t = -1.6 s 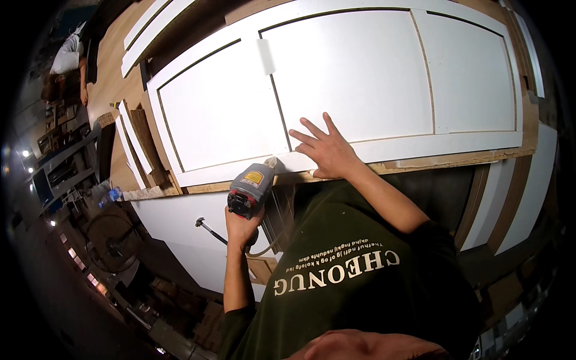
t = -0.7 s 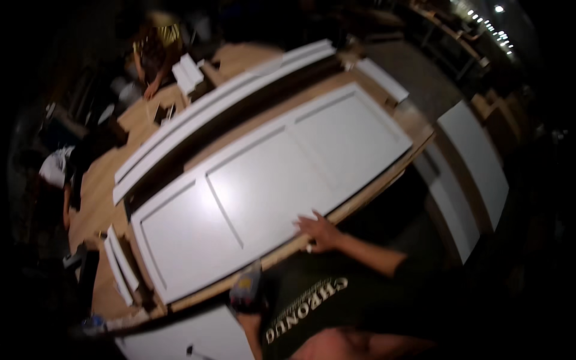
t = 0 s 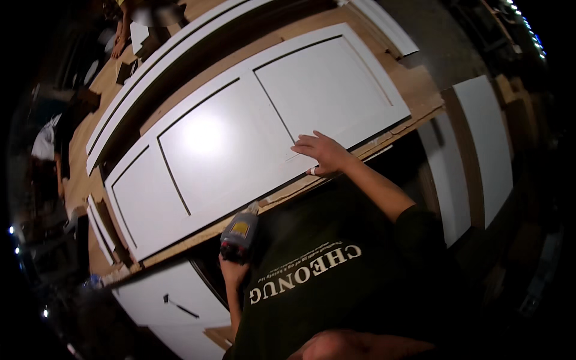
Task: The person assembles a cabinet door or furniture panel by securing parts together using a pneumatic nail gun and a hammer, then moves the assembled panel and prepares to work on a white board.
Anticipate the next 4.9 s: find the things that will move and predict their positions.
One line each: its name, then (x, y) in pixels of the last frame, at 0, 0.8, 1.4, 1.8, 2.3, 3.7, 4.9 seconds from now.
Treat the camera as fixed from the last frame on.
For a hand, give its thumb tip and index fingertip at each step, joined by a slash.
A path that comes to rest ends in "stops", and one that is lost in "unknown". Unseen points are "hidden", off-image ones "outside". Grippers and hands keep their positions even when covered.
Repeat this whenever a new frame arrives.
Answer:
gray pneumatic nail gun: (239, 235) (287, 194) (288, 196) (274, 200) (275, 202) (238, 218) (239, 216)
left hand: (250, 253)/(236, 242) (297, 209)/(288, 204) (299, 208)/(288, 203) (289, 214)/(278, 209) (287, 217)/(278, 215) (248, 230)/(242, 228) (248, 230)/(240, 228)
right hand: (311, 173)/(296, 147) (318, 174)/(290, 149) (316, 170)/(290, 149) (317, 175)/(289, 148) (316, 176)/(289, 149) (283, 196)/(266, 180) (316, 177)/(296, 143)

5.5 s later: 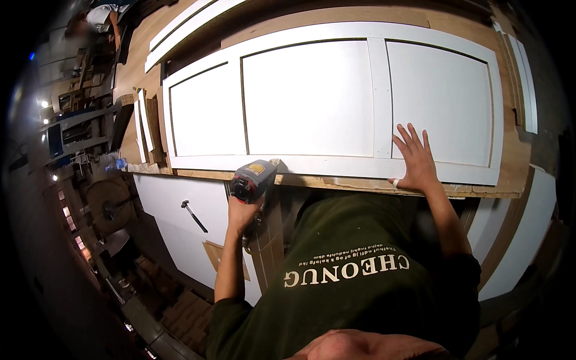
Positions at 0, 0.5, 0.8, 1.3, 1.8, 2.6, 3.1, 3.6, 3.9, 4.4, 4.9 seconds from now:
gray pneumatic nail gun: (253, 179) (254, 179) (247, 180) (195, 174) (192, 169) (164, 178) (174, 168) (174, 167) (172, 167) (210, 213) (370, 224)
left hand: (261, 197)/(257, 190) (263, 192)/(257, 184) (254, 194)/(247, 183) (202, 184)/(200, 181) (199, 179)/(198, 177) (173, 184)/(172, 184) (181, 176)/(180, 175) (180, 176)/(180, 175) (179, 176)/(178, 176) (230, 189)/(226, 180) (382, 246)/(368, 229)
right hand: (395, 178)/(395, 136) (397, 178)/(397, 137) (398, 176)/(399, 139) (403, 173)/(405, 143) unknown

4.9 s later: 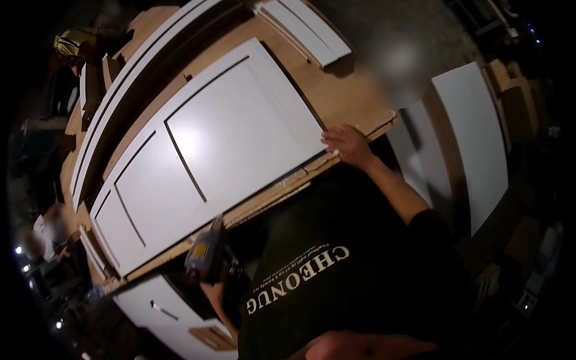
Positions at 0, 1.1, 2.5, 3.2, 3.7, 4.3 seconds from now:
gray pneumatic nail gun: (207, 255) (305, 153) (258, 181) (245, 191) (212, 209) (223, 234)
left hand: (226, 266)/(213, 258) (293, 194)/(283, 186) (260, 212)/(252, 208) (257, 216)/(247, 210) (228, 227)/(218, 223) (243, 244)/(235, 243)
right hand: (330, 149)/(324, 141) (318, 151)/(304, 135) (317, 158)/(304, 134) (317, 157)/(305, 136) (319, 155)/(307, 134) (318, 153)/(307, 130)

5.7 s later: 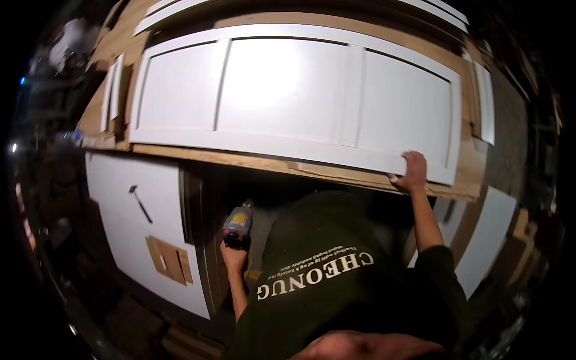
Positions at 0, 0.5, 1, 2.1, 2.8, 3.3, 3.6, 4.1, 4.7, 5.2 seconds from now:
gray pneumatic nail gun: (238, 227) (178, 210) (172, 197) (159, 192) stops
claw hammer: (140, 203) (140, 203) (140, 203) (140, 203) (140, 203) (140, 203) (149, 200) (166, 132) (217, 116) (225, 121)
left hand: (244, 237)/(236, 235) (187, 219)/(180, 221) (180, 200)/(167, 200) (203, 150)/(196, 129) (205, 150)/(198, 130) (156, 203)/(147, 203) (159, 212)/(156, 213) (169, 142)/(174, 144) (204, 125)/(220, 113) (208, 125)/(228, 116)
right hand: (392, 172)/(404, 155) (360, 152)/(374, 131) (259, 153)/(253, 131) (261, 155)/(267, 135) (257, 150)/(263, 130) (246, 151)/(245, 129) (256, 151)/(253, 130) (257, 156)/(260, 134) (252, 158)/(259, 137) (252, 159)/(260, 137)

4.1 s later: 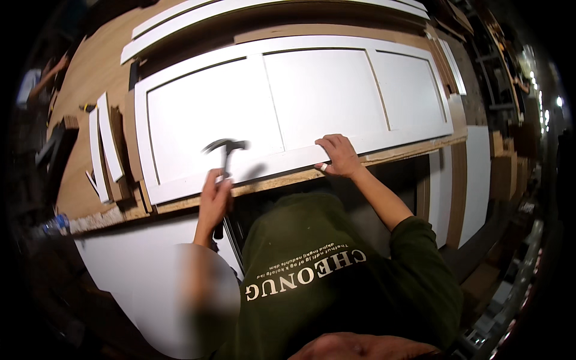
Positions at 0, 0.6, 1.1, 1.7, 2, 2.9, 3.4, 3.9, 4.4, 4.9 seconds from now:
claw hammer: (225, 166) (283, 130) (293, 132) (296, 136) (208, 149) (215, 156) (216, 149) (275, 155) (397, 111) (375, 114)
left hand: (228, 178)/(231, 180) (256, 149)/(269, 132) (259, 149)/(279, 133) (266, 151)/(278, 135) (198, 161)/(199, 154) (210, 166)/(217, 152) (207, 157)/(213, 145) (256, 164)/(259, 150) (375, 115)/(375, 106) (354, 123)/(351, 123)
right hand: (319, 163)/(319, 141) (314, 168)/(317, 145) (315, 168)/(317, 145) (311, 168)/(312, 145) (297, 176)/(294, 145) (264, 181)/(257, 160) (261, 182)/(253, 161) (367, 169)/(382, 142) (396, 146)/(402, 128) (393, 148)/(400, 130)

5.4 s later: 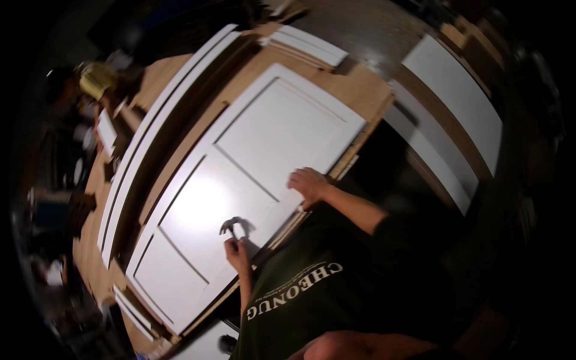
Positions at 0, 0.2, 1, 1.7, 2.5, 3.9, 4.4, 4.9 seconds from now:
claw hammer: (234, 237) (241, 239) (250, 240) (193, 181) (203, 164) (211, 161) (214, 159) (222, 142)
white three-panel cabinet door: (216, 209) (222, 213) (229, 220) (244, 227) (246, 230) (248, 231) (251, 231) (240, 228)
left hand: (240, 239)/(237, 242) (245, 242)/(243, 244) (253, 244)/(252, 244) (193, 187)/(192, 181) (197, 167)/(201, 160) (206, 167)/(207, 159) (209, 165)/(210, 158) (218, 149)/(221, 141)
right hand: (299, 208)/(292, 186) (299, 211)/(294, 189) (221, 143)/(218, 141) (232, 144)/(231, 144) (231, 145)/(234, 146) (235, 145)/(235, 144) (241, 144)/(240, 143) (271, 112)/(268, 111)

